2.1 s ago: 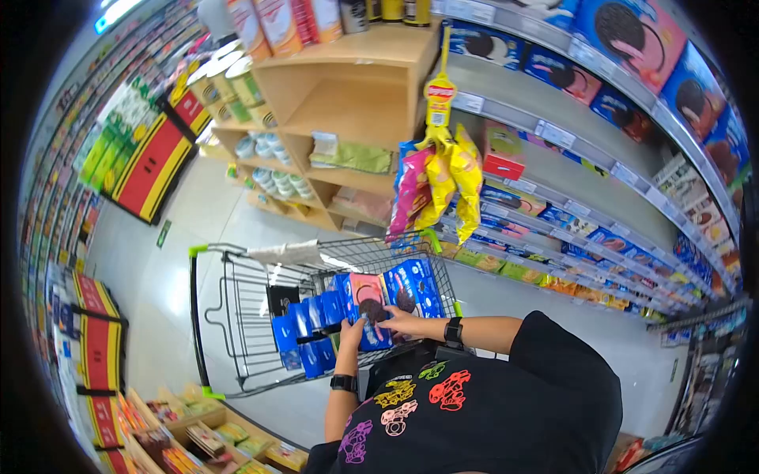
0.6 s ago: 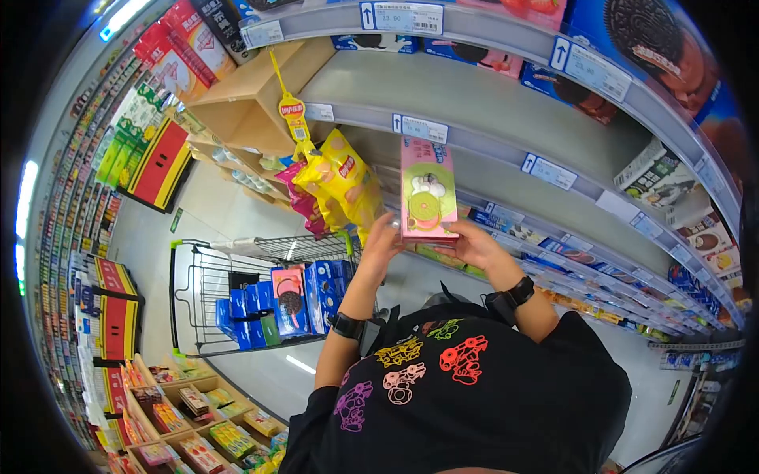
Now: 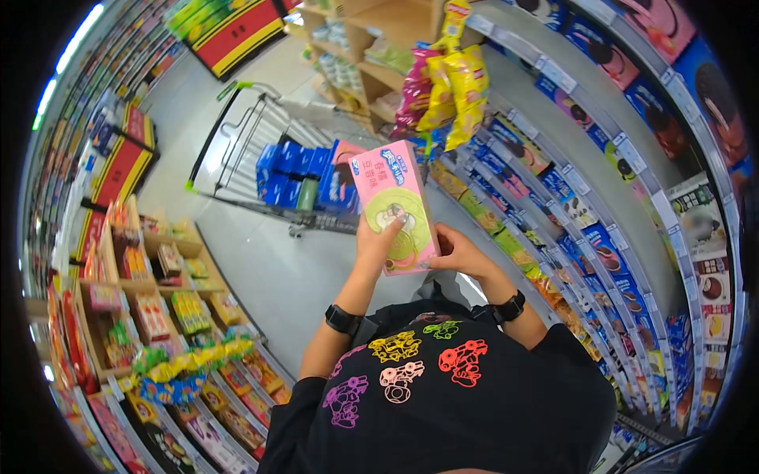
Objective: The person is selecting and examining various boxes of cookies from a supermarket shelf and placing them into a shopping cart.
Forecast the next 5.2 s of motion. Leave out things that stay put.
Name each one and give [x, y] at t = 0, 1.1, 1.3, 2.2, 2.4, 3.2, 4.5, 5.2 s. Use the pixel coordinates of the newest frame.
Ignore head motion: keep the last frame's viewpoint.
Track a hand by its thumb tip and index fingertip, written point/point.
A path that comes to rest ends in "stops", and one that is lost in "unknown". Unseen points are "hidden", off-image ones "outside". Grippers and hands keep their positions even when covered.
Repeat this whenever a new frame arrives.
pink and green Oreo box: [395, 207] [398, 166] [384, 165] [351, 176] [349, 175] [350, 171] [373, 181] [366, 188]
wire shopping cart with green corners: [291, 160] [291, 160] [291, 160] [301, 154] [307, 156] [305, 180] [319, 204] [320, 225]
left hand: [401, 222]/[388, 207] [392, 172]/[390, 167] [376, 174]/[363, 165] [277, 188]/[278, 193] [273, 191]/[273, 198] [284, 209]/[280, 222] [300, 264]/[293, 270] [305, 288]/[303, 293]
right hand: [428, 264]/[422, 236] [409, 155]/[409, 161] [390, 156]/[388, 162] [367, 178]/[368, 180] [361, 186]/[367, 178] [364, 196]/[366, 177] [382, 182]/[392, 174] [367, 204]/[386, 174]

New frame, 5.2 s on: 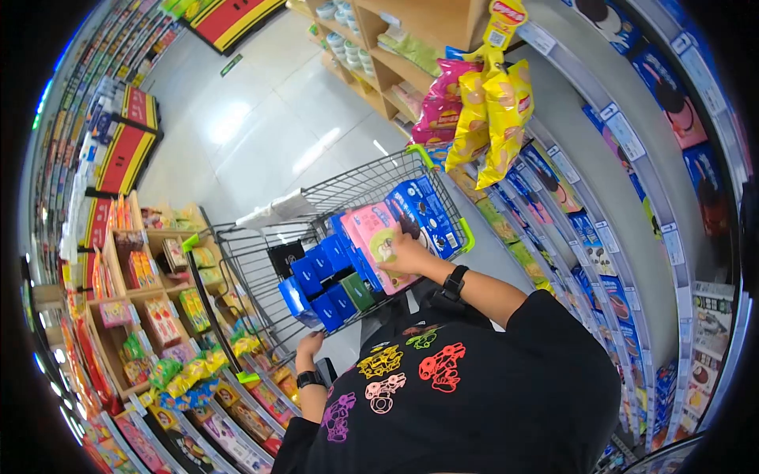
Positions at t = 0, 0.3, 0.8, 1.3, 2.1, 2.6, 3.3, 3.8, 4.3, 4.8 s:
pink and green Oreo box: [379, 246] [377, 248] [366, 231] [361, 223] [358, 223] [413, 208] [422, 278] [346, 364] [346, 402] [316, 370]
wire shopping cart with green corners: [330, 263] [328, 262] [318, 240] [291, 211] stops
left hand: [321, 332]/[319, 332] [321, 334]/[319, 335] [307, 300]/[305, 297] [364, 256]/[346, 247] [356, 247]/[329, 235] [403, 275]/[381, 245] [416, 338]/[398, 263] [342, 347]/[350, 308] [291, 449]/[261, 388] [293, 425]/[248, 337]
right hand: [381, 267]/[402, 224] [377, 268]/[399, 222] [391, 262]/[396, 229] [384, 268]/[383, 236] [377, 242]/[378, 250] [396, 234]/[377, 223] [460, 322]/[555, 308] [372, 412]/[456, 458] [415, 417]/[401, 373] [412, 389]/[373, 370]

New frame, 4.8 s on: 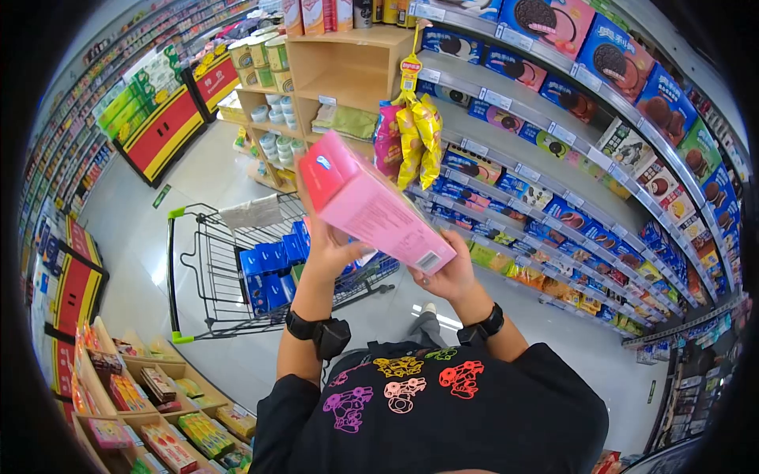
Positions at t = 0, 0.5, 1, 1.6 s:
pink and green Oreo box: [371, 204] [397, 232] [406, 212] [426, 224]
left hand: [370, 247]/[321, 170] [381, 241]/[358, 161] [352, 232]/[334, 177] [360, 229]/[360, 219]
right hand: [445, 228]/[409, 226] [444, 251]/[404, 252] [489, 230]/[434, 246] [511, 235]/[465, 231]

